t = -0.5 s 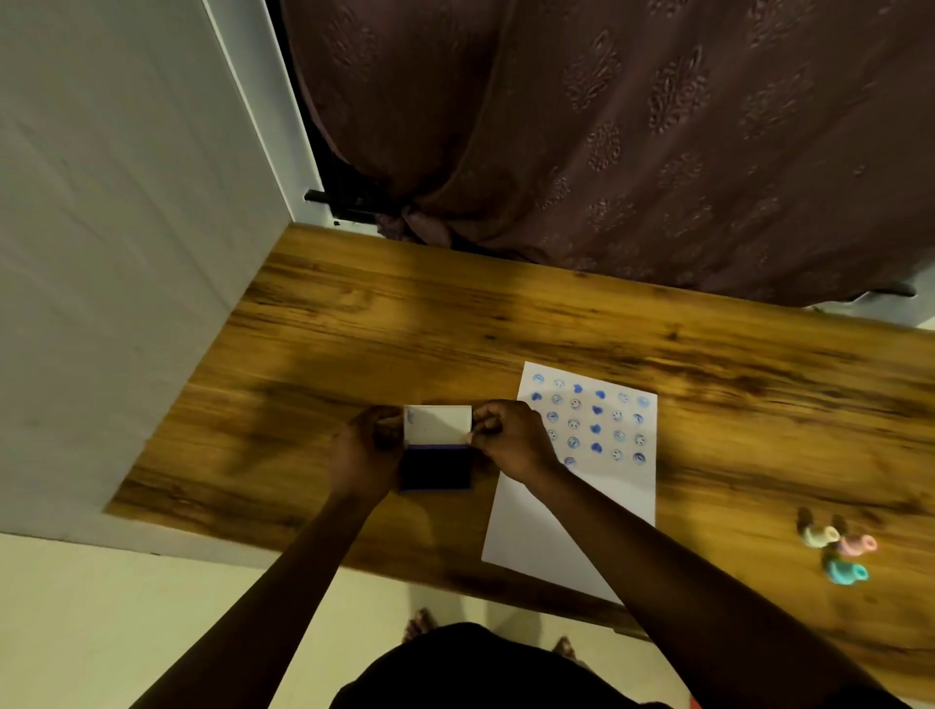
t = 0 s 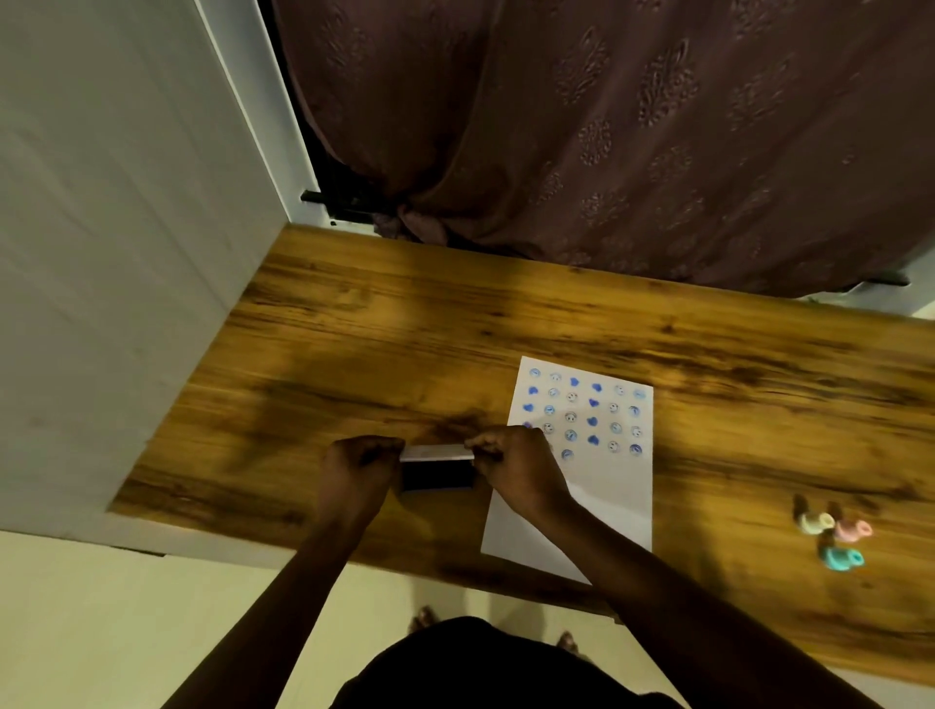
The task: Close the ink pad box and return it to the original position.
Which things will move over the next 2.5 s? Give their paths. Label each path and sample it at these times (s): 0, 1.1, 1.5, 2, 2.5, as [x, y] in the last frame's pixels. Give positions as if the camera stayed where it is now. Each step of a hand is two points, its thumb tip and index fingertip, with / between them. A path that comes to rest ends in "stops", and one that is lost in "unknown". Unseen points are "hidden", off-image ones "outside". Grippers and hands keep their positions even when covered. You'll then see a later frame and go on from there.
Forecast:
white-lidded ink pad box: [437, 466] [475, 442] [609, 427] [730, 452] [735, 454]
left hand: [395, 451]/[409, 446] [443, 449]/[441, 429] [573, 426]/[573, 395] [697, 447]/[694, 421] [705, 447]/[698, 434]
right hand: [474, 452]/[466, 439] [512, 446]/[508, 419] [651, 444]/[649, 412] [775, 467]/[767, 444] [773, 466]/[767, 446]

